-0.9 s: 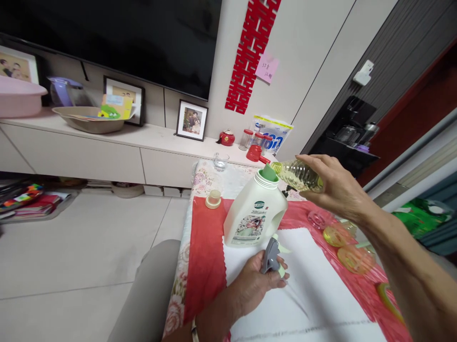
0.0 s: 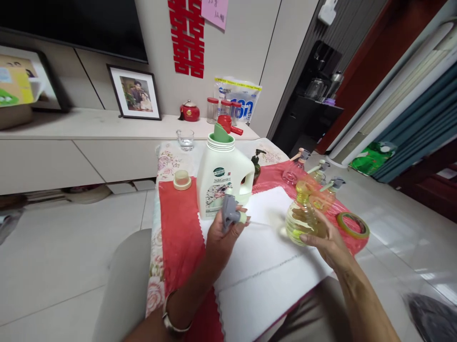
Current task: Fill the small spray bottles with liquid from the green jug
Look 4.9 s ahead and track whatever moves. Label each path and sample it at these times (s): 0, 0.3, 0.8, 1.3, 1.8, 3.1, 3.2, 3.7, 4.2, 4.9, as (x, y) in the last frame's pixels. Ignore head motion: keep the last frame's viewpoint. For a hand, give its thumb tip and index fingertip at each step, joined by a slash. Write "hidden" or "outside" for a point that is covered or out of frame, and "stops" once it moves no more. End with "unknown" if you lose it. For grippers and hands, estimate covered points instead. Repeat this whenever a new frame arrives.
ribbed yellow spray bottle: (302, 223) (305, 235) (306, 241) (280, 245) (280, 249) (268, 244) (268, 244) (267, 237) (263, 236) (260, 237)
gray spray head with pale yellow trigger: (231, 212) (216, 204) (226, 209) (246, 221) (244, 219) (235, 212) (235, 209) (231, 205) stops
left hand: (244, 220)/(239, 209) (230, 212)/(224, 202) (240, 219)/(235, 207) (257, 236)/(256, 223) (254, 234)/(255, 222) (248, 228)/(244, 214) (248, 226)/(243, 213) (249, 219)/(243, 206) stops
right hand: (301, 233)/(304, 204) (301, 248)/(304, 215) (308, 251)/(303, 223) (283, 258)/(277, 224) (283, 262)/(281, 226) (295, 240)/(271, 220) (297, 247)/(274, 219) (287, 260)/(271, 218) (289, 249)/(272, 214) (285, 257)/(263, 222)

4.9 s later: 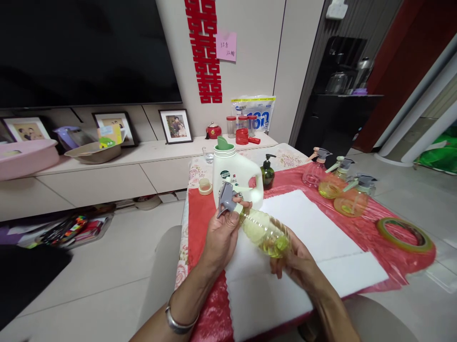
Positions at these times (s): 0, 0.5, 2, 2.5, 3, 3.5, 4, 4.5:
ribbed yellow spray bottle: (266, 234) (269, 231) (267, 232) (271, 230) (273, 227) (277, 180) (270, 183) (270, 184)
gray spray head with pale yellow trigger: (228, 199) (229, 202) (244, 193) (274, 201) (285, 195) (288, 160) (276, 162) (275, 160)
left hand: (242, 212)/(239, 201) (244, 215)/(241, 203) (271, 230)/(260, 206) (282, 242)/(268, 211) (285, 248)/(262, 210) (274, 251)/(277, 229) (274, 252)/(279, 233) (274, 250)/(278, 235)
right hand: (286, 251)/(272, 221) (288, 239)/(275, 222) (287, 230)/(268, 245) (280, 238)/(283, 219) (273, 228)/(278, 211) (271, 182)/(281, 177) (266, 186)/(274, 176) (303, 196)/(311, 190)

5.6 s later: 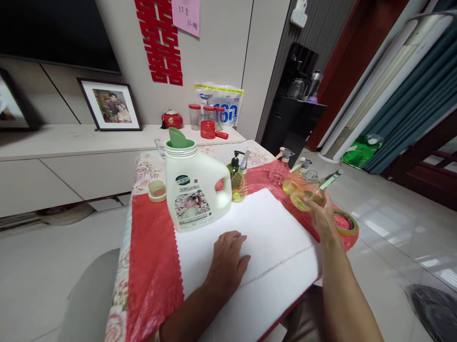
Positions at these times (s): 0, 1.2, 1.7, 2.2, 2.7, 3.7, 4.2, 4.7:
smooth yellow spray bottle: hidden (245, 269) (246, 264) (247, 251) (269, 219) (254, 163) (229, 136) (215, 134)
gray spray head with mint green trigger: hidden (248, 227) (242, 224) (217, 216) (182, 230) (214, 226) (225, 230) (225, 228)
left hand: (242, 256)/(247, 240) (249, 247)/(246, 213) (246, 244)/(251, 227) (236, 234)/(226, 211) (214, 239)/(198, 218) (231, 236)/(225, 224) (239, 249)/(235, 229) (239, 248)/(237, 229)

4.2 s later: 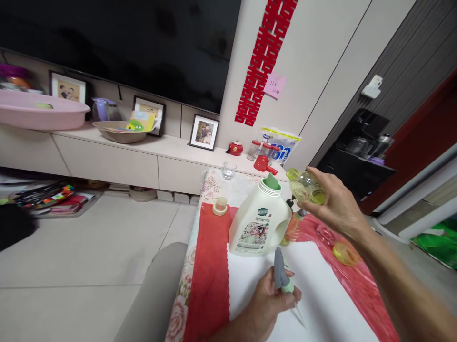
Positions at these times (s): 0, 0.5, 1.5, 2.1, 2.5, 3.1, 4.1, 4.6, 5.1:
smooth yellow spray bottle: (308, 188) (297, 183) (294, 180) (295, 178) (295, 176) (294, 176) (294, 173) stops
left hand: (299, 301)/(289, 276) (299, 300)/(290, 276) (300, 304)/(292, 280) (300, 303)/(293, 280) (301, 305)/(293, 282) (302, 308)/(294, 282) stops
right hand: (301, 199)/(306, 168) (298, 192)/(296, 165) (301, 189)/(290, 162) (306, 186)/(288, 161) (308, 185)/(288, 161) (310, 184)/(288, 160) (308, 180)/(286, 159) (308, 179)/(286, 159) (305, 177)/(285, 159)

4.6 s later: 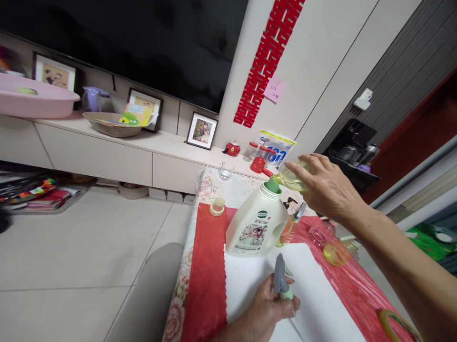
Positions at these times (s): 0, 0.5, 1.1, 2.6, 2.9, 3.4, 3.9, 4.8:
smooth yellow spray bottle: (294, 177) (294, 175) (295, 175) (309, 202) (335, 269) (339, 331) (313, 318) (313, 319)
gray spray head with mint green trigger: (281, 276) (281, 276) (282, 276) (278, 273) (272, 267) (265, 261) (277, 274) (276, 268)
left hand: (297, 312)/(290, 284) (297, 309)/(289, 284) (296, 305)/(290, 284) (295, 296)/(287, 277) (290, 284)/(282, 269) (285, 278)/(277, 261) (293, 298)/(290, 280) (291, 293)/(288, 278)
right hand: (307, 184)/(287, 164) (304, 182)/(286, 164) (305, 181)/(286, 164) (300, 214)/(305, 183) (323, 280)/(330, 241) outside/(335, 302) (316, 337)/(312, 289) (309, 334)/(320, 289)

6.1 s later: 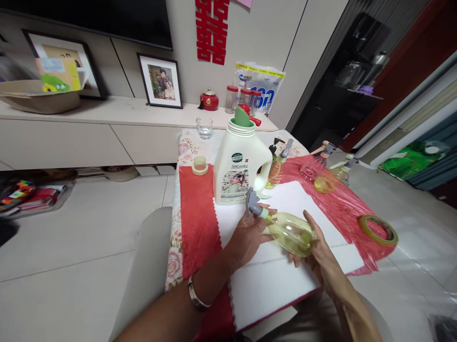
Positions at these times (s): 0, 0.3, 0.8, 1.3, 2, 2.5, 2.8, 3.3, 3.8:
smooth yellow spray bottle: (292, 234) (293, 234) (294, 233) (292, 235) (294, 233) (290, 239) (285, 238) (259, 224) (266, 236)
gray spray head with mint green trigger: (254, 204) (253, 203) (253, 203) (251, 204) (255, 204) (254, 201) (252, 198) (235, 186) (247, 189)
left hand: (269, 218)/(266, 209) (269, 218)/(266, 209) (269, 218)/(265, 209) (268, 217)/(264, 208) (271, 219)/(267, 209) (269, 218)/(267, 208) (266, 213)/(265, 205) (250, 201)/(248, 189) (257, 207)/(257, 195)
right hand: (312, 241)/(305, 216) (315, 238)/(301, 220) (306, 249)/(301, 221) (306, 249)/(302, 220) (304, 247)/(303, 219) (314, 238)/(284, 232) (305, 241)/(279, 231) (281, 228)/(270, 207) (286, 256)/(272, 213)

